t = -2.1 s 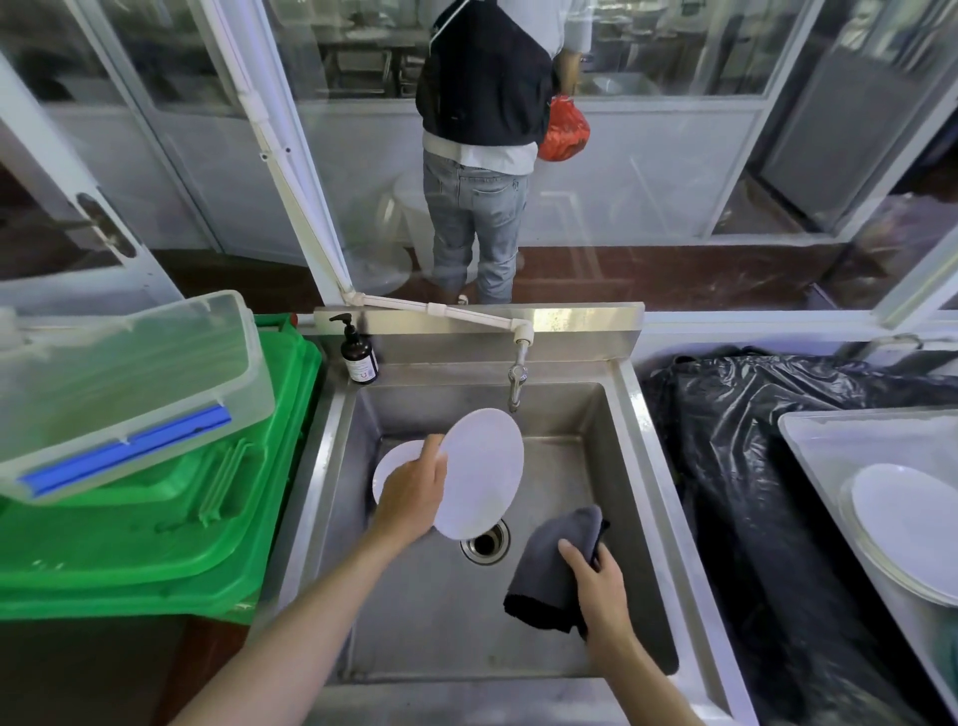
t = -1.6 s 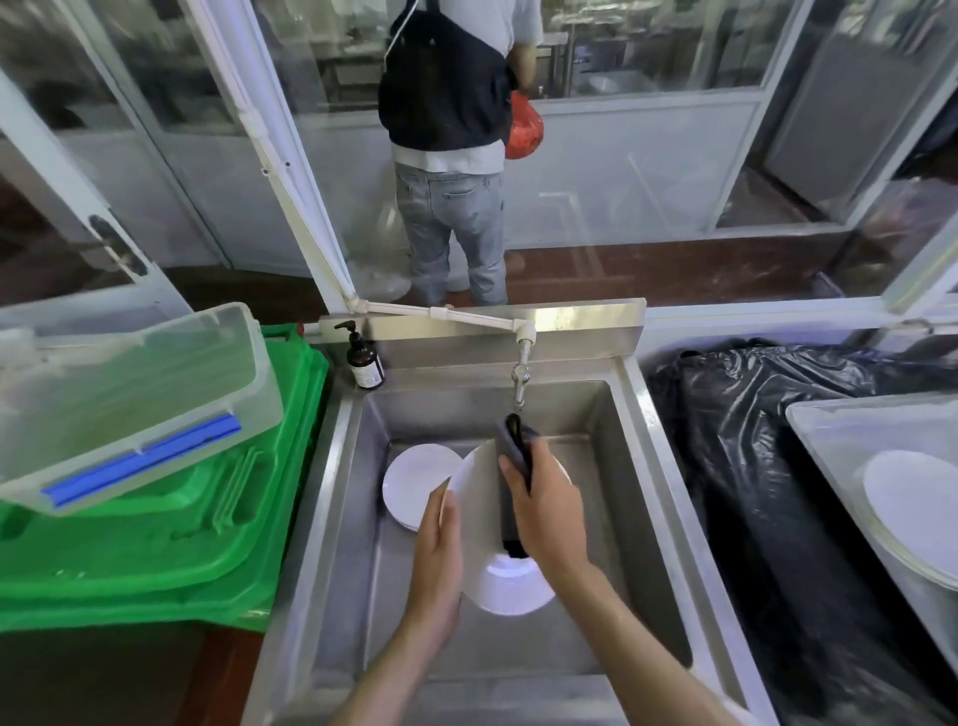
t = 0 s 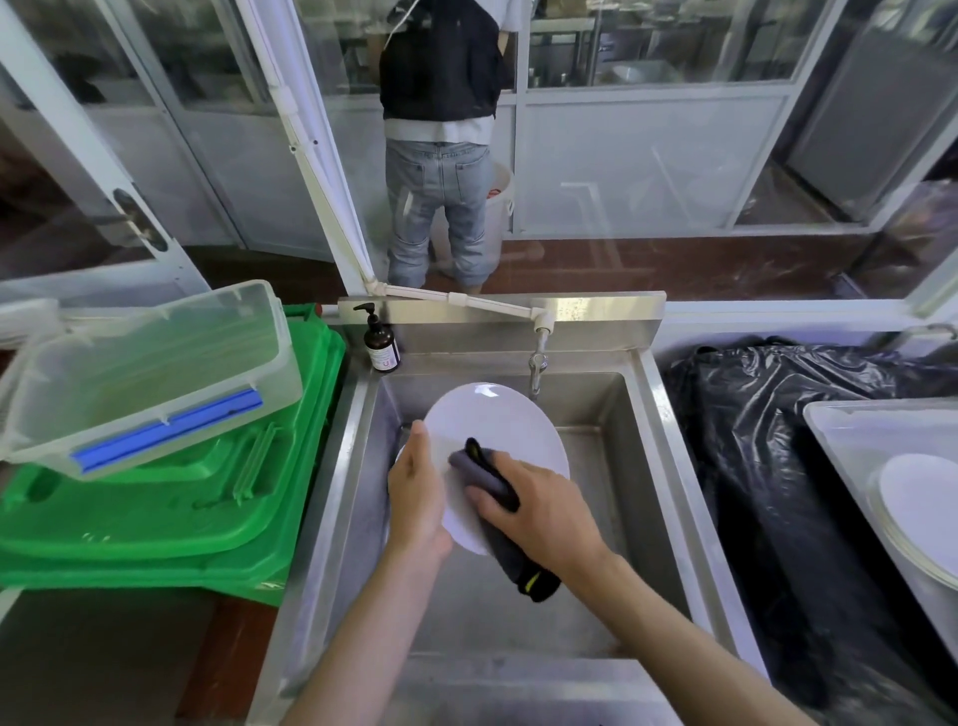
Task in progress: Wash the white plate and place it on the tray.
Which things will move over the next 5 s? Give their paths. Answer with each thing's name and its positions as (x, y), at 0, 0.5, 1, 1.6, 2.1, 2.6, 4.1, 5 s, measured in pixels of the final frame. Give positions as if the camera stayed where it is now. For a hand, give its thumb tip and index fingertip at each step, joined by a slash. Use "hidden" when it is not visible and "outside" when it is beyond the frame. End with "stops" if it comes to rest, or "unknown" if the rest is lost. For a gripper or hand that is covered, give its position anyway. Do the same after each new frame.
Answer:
white plate: (493, 467) (473, 463) (465, 479) (483, 491) (466, 475) (502, 490) (505, 455) (496, 512)
dark gray cloth: (503, 516) (514, 514) (523, 504) (499, 449) (513, 478) (500, 448) (548, 530) (531, 445)
left hand: (418, 421)/(447, 429) (403, 418)/(431, 424) (405, 429)/(425, 432) (421, 430)/(443, 448) (406, 416)/(432, 455) (435, 427)/(468, 443) (467, 444)/(451, 425) (529, 482)/(503, 426)
right hand: (477, 487)/(481, 463) (491, 480)/(499, 463) (506, 464)/(521, 464) (489, 405)/(505, 416) (501, 437)/(515, 429) (486, 402)/(506, 421) (560, 456)/(552, 445) (504, 412)/(535, 429)

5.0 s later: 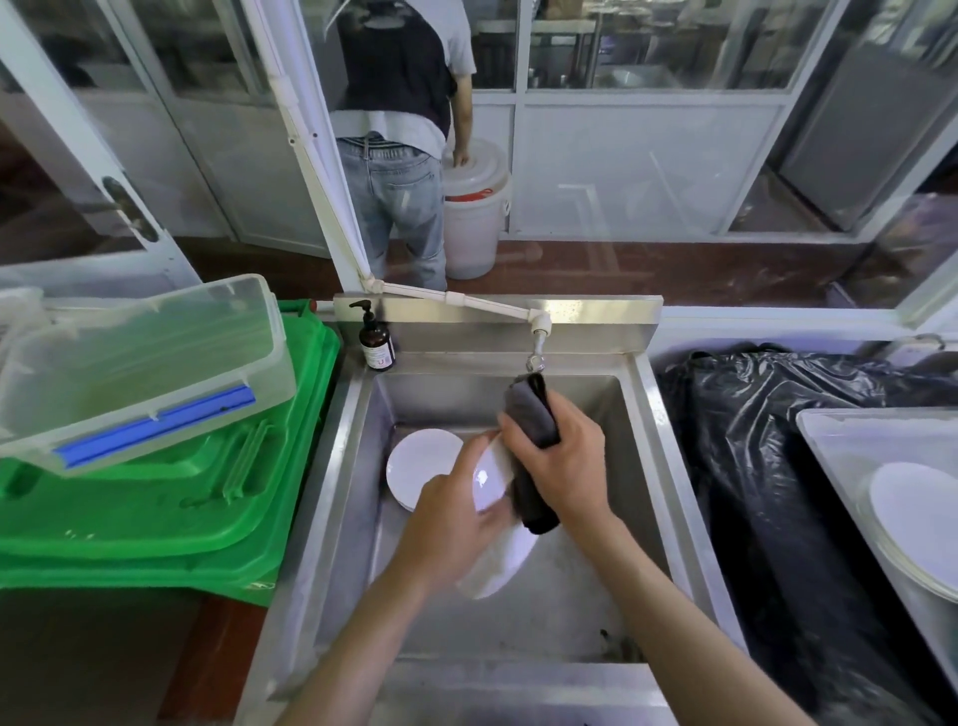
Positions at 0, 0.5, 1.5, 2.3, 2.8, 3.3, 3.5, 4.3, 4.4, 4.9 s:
white plate: (495, 516) (484, 511) (495, 517) (495, 514) (501, 503) (496, 531) (481, 492) (458, 476) (444, 466) (456, 446)
dark gray cloth: (531, 449) (532, 454) (558, 457) (563, 470) (568, 468) (555, 479) (559, 488) (493, 450) (497, 469) (498, 471)
left hand: (529, 487)/(503, 429) (508, 485)/(495, 430) (510, 489)/(474, 475) (507, 503)/(481, 484) (508, 488)/(481, 465) (516, 492)/(484, 502) (476, 437)/(465, 454) (428, 432)/(435, 439) (420, 424)/(431, 442) (452, 425)/(453, 456)
right hand: (504, 415)/(535, 432) (520, 405)/(535, 434) (548, 399)/(540, 411) (562, 413)/(546, 413) (566, 408)/(554, 408) (542, 425)/(542, 437) (555, 446)/(559, 455) (483, 432)/(490, 427) (487, 448)/(495, 445) (496, 441)/(495, 439)

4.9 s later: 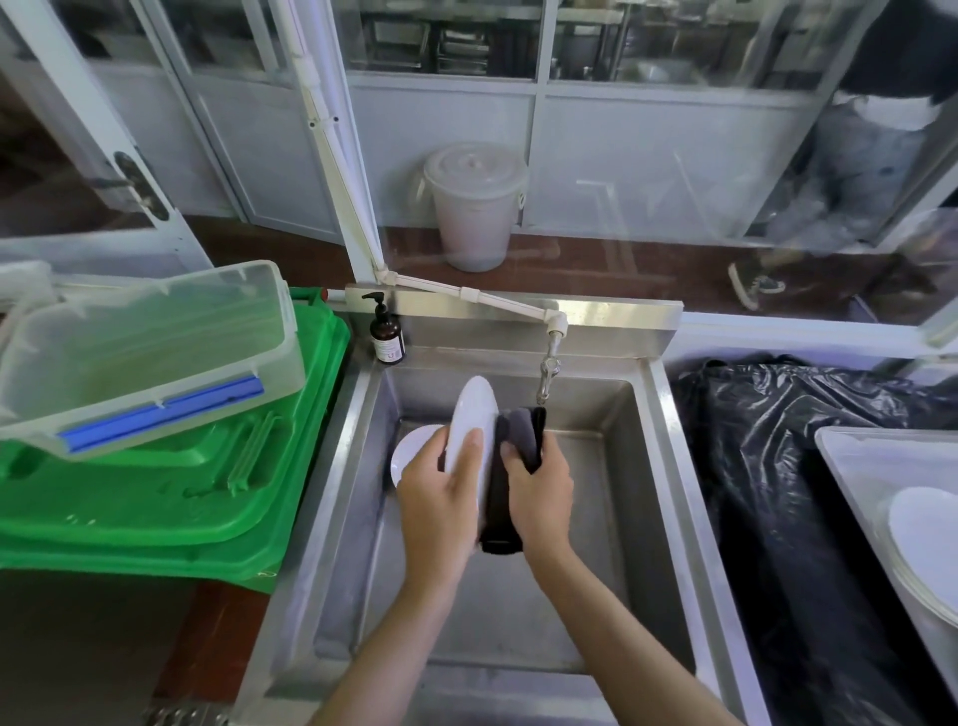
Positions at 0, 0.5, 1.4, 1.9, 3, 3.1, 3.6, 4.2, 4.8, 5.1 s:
white plate: (473, 454) (478, 458) (510, 505) (498, 479) (656, 492) (692, 493) (908, 547) outside outside outside
dark gray cloth: (512, 479) (526, 531) (553, 415) (515, 530) (758, 609) (812, 620) outside outside outside outside
left hand: (469, 432)/(469, 464) (533, 496)/(531, 455) (455, 431)/(475, 445) (439, 418)/(454, 435) (607, 416)/(617, 434) (635, 417)/(652, 432) (861, 490)/(879, 508) (940, 504)/(919, 488) (939, 512)/(900, 483) (955, 523)/(892, 483)
right hand: (511, 448)/(511, 446) (517, 447)/(513, 431) (550, 431)/(545, 403) (509, 555)/(507, 506) (752, 575)/(740, 560) (818, 580)/(811, 560) outside outside outside outside

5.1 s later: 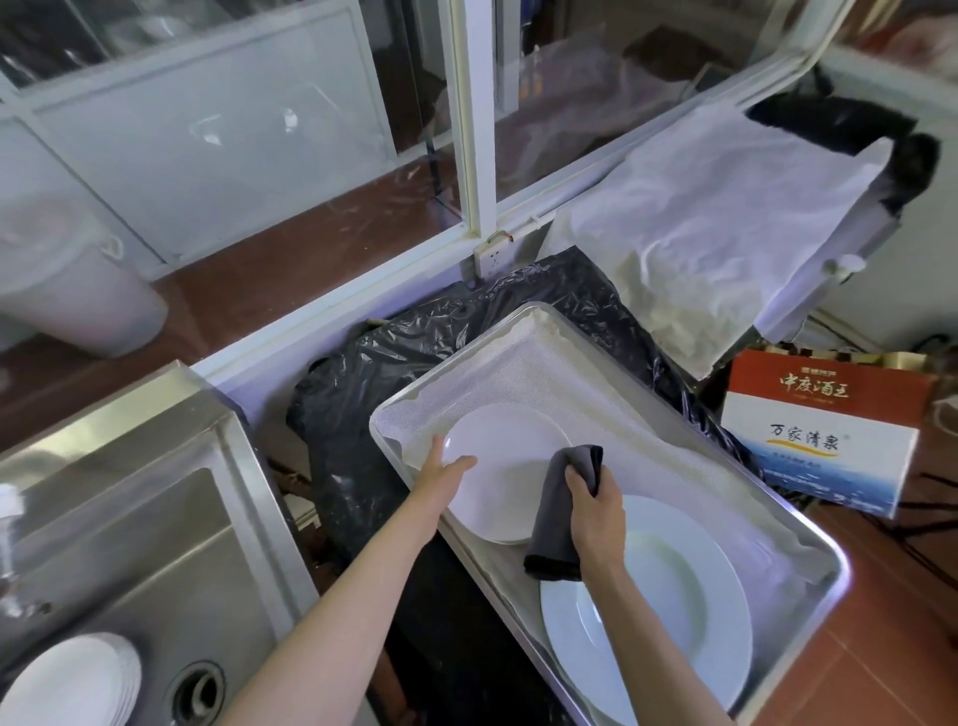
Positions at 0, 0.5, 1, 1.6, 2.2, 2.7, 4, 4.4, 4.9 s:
white plate: (67, 690) (67, 690) (67, 690) (67, 690) (83, 699) outside outside outside outside
dark gray cloth: (561, 512) (361, 577) outside outside outside outside outside outside outside
left hand: (474, 454)/(441, 431) (346, 537)/(379, 564) outside outside outside outside outside outside outside
right hand: (576, 470)/(573, 476) (365, 546)/(365, 543) outside/(83, 721) outside outside/(129, 724) outside/(160, 714) outside outside outside/(160, 711)

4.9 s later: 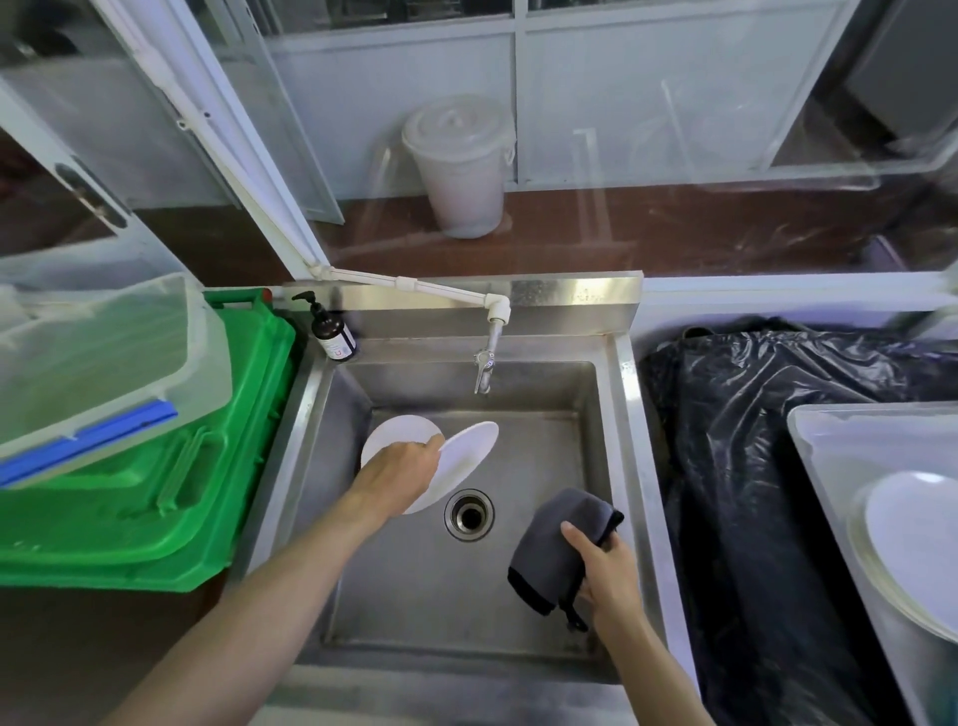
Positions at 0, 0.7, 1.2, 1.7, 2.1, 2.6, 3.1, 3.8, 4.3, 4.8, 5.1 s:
white plate: (449, 467) (510, 535) (493, 551) (470, 524) (443, 502) (452, 514) (495, 546) (480, 537) (488, 541) (477, 547) (493, 552)
dark gray cloth: (560, 551) (506, 508) (478, 524) (422, 560) (440, 586) (469, 600) (467, 523) (524, 514) (509, 506) (514, 529) (464, 542)
left hand: (423, 454)/(428, 445) (462, 485)/(479, 466) (440, 480)/(475, 477) (400, 477)/(451, 494) (369, 463)/(404, 460) (379, 453)/(407, 455) (426, 472)/(456, 473) (416, 464)/(445, 485) (421, 470)/(445, 473) (416, 474)/(439, 466) (422, 480)/(462, 495)
right hand: (564, 526)/(577, 520) (497, 467)/(504, 474) (485, 465)/(484, 488) (402, 501)/(415, 522) (409, 548)/(439, 549) (449, 561)/(472, 564) (448, 484)/(470, 490) (510, 469)/(528, 474) (497, 454)/(515, 467) (505, 480)/(517, 486) (446, 501)/(458, 504)

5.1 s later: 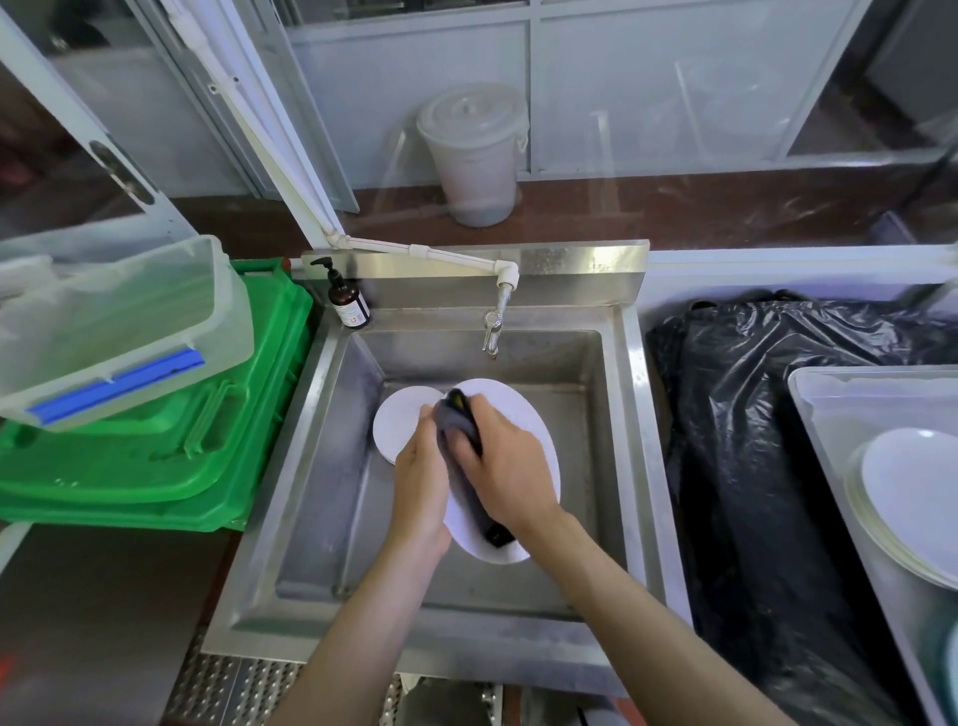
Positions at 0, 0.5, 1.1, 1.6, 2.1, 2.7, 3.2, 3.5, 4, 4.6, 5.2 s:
white plate: (497, 472) (484, 437) (477, 422) (459, 431) (479, 482) (471, 494) (479, 497) (481, 485) (476, 483) (450, 495) (461, 493)
dark gray cloth: (470, 466) (487, 486) (526, 490) (575, 472) (526, 424) (505, 431) (505, 428) (541, 423) (538, 431) (504, 446) (533, 448)
left hand: (432, 408)/(469, 425) (454, 403)/(473, 389) (445, 413)/(418, 407) (454, 418)/(431, 382) (506, 464)/(479, 453) (504, 459)/(486, 436) (510, 469)/(499, 433) (490, 469)/(464, 453) (497, 470)/(486, 440) (473, 482)/(467, 453) (487, 462)/(462, 461)
right hand: (454, 427)/(465, 431) (486, 423)/(487, 439) (521, 425)/(524, 411) (585, 413)/(575, 427) (521, 373)/(543, 405) (496, 392)/(526, 415) (489, 390)/(508, 401) (535, 369)/(530, 384) (528, 379)/(531, 393) (489, 401)/(498, 405) (531, 397)/(526, 405)

